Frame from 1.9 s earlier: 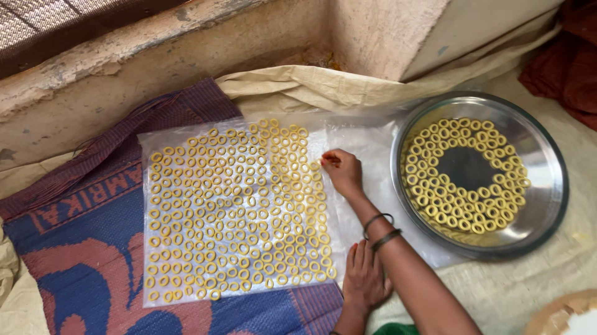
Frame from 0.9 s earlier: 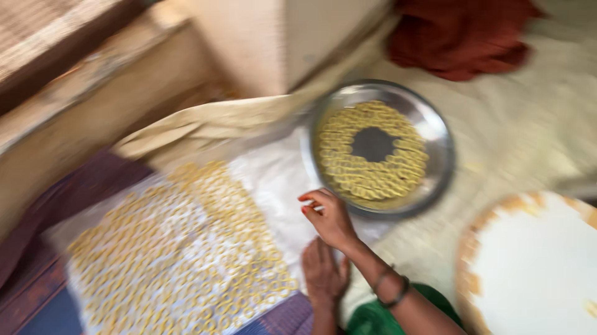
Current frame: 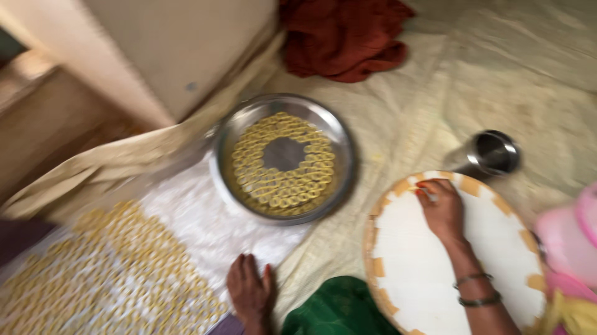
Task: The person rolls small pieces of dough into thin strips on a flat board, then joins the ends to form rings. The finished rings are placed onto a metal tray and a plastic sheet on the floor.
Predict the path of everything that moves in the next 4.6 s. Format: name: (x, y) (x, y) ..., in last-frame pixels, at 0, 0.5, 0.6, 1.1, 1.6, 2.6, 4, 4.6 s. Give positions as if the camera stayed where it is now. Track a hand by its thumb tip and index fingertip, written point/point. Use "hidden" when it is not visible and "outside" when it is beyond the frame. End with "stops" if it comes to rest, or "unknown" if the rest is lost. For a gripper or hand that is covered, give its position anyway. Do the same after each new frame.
small yellow dough ring: (416, 189) (220, 232) (195, 232) (136, 222) (142, 221) hidden hidden hidden
small yellow dough ring: hidden hidden hidden hidden hidden (474, 248) (133, 212) hidden
left hand: (266, 265)/(249, 255) (273, 264)/(251, 257) (273, 264)/(250, 257) (278, 275)/(254, 261) (281, 273)/(257, 259) (262, 255)/(246, 251) (284, 274)/(261, 261) (283, 268)/(261, 256)
right hand: (417, 192)/(418, 184) (229, 229)/(229, 222) (206, 229)/(207, 221) (145, 220)/(148, 214) (173, 224)/(168, 214) (473, 251)/(470, 239) (147, 209)/(149, 203) (190, 240)/(185, 231)

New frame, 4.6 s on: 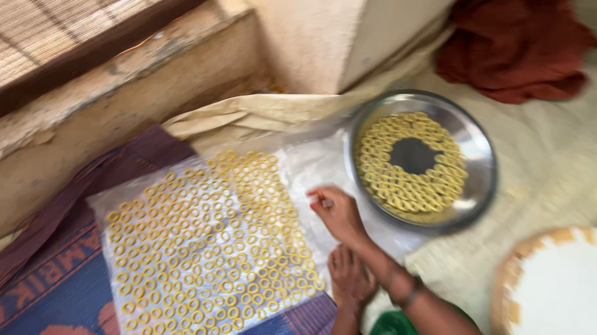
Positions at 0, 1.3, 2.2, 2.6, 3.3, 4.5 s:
left hand: (373, 268)/(354, 246) (579, 332)/(565, 291) outside/(567, 294) outside/(571, 299) (592, 307)/(573, 280) outside/(572, 332)
right hand: (312, 204)/(310, 194) outside outside outside outside outside

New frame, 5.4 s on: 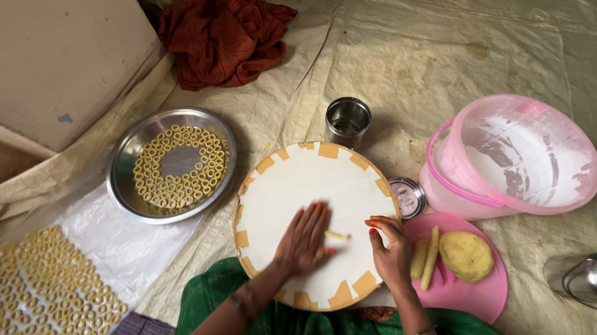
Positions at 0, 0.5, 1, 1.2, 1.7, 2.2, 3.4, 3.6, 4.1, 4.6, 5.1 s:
thin yellow dough strip: (325, 234) (324, 214) (317, 194) (319, 238) (315, 198) (314, 218) (319, 232) (319, 220) (318, 191) (321, 220) (326, 205)
left hand: (337, 249)/(325, 209) (339, 211)/(320, 178) (338, 189)/(318, 158) (348, 264)/(330, 221) (329, 180)/(307, 152) (340, 227)/(329, 191) (374, 274)/(356, 231) (370, 248)/(357, 209) (366, 178)/(348, 146) (371, 248)/(355, 209) (355, 205)/(335, 172)
right hand: (373, 232)/(368, 223) (372, 228)/(368, 219) (374, 225)/(369, 217) (373, 227)/(370, 219) (374, 226)/(370, 217) (376, 221)/(372, 213) (381, 216)/(379, 208) stops

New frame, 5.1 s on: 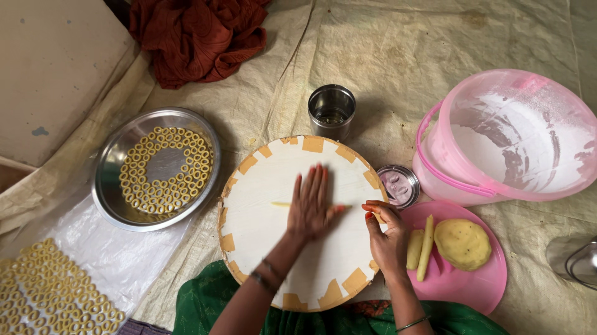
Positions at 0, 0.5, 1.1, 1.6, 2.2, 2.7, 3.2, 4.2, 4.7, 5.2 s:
thin yellow dough strip: (312, 205) (312, 221) (312, 220) (311, 208) (308, 220) (309, 215) (306, 203) (307, 210) (307, 221) (310, 210)
left hand: (343, 204)/(322, 169) (345, 235)/(325, 197) (327, 232)/(308, 193) (322, 200)/(302, 168) (321, 228)/(303, 189) (312, 208)/(292, 175) (316, 195)/(303, 160) (342, 206)/(324, 171) (355, 232)/(333, 195) (361, 213)/(351, 177)
right hand: (368, 216)/(365, 207) (365, 219)/(361, 210) (362, 219)/(359, 211) (362, 222)/(358, 214) (360, 224)/(357, 215) (359, 223)/(355, 215) (362, 220)/(357, 211) (367, 218)/(362, 209) (370, 216)/(367, 208) (372, 214)/(369, 205)

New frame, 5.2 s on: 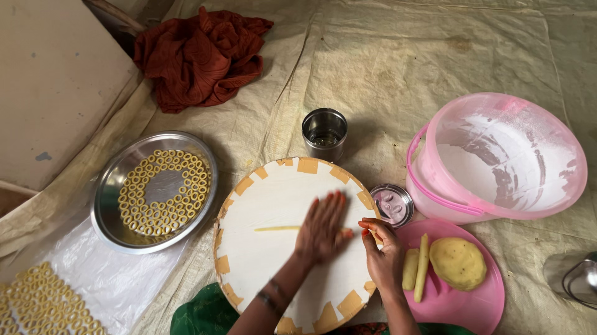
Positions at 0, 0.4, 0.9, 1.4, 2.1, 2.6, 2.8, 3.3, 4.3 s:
thin yellow dough strip: (304, 228) (299, 255) (306, 213) (302, 259) (303, 224) (305, 241) (306, 214) (308, 235) (308, 227)
left hand: (354, 231)/(343, 196) (353, 289)/(338, 248) (359, 192)/(337, 163) (364, 306)/(349, 258) (350, 222)/(334, 189) (353, 259)/(336, 219) (352, 196)/(329, 166) (327, 242)/(308, 207) (328, 225)/(309, 191)

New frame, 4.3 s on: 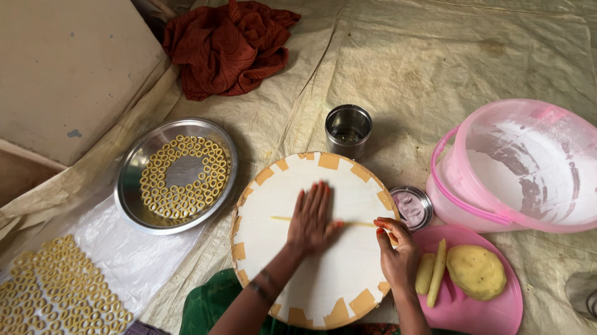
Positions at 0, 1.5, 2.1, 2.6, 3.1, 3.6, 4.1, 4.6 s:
thin yellow dough strip: (324, 221) (318, 256) (318, 204) (317, 249) (319, 212) (314, 251) (317, 212) (316, 258)
left hand: (344, 221)/(326, 186) (318, 280)/(305, 236) (311, 171)/(291, 144) (338, 265)/(322, 223) (351, 174)/(327, 146) (366, 272)/(349, 228) (375, 183)/(351, 152) (382, 293)/(370, 248)
right hand: (379, 231)/(376, 222) (378, 232)/(374, 225) (381, 231)/(378, 222) (381, 230)/(378, 223) (383, 227)/(380, 219) (386, 227)/(383, 218) (394, 227)/(392, 216) (394, 227)/(392, 217)

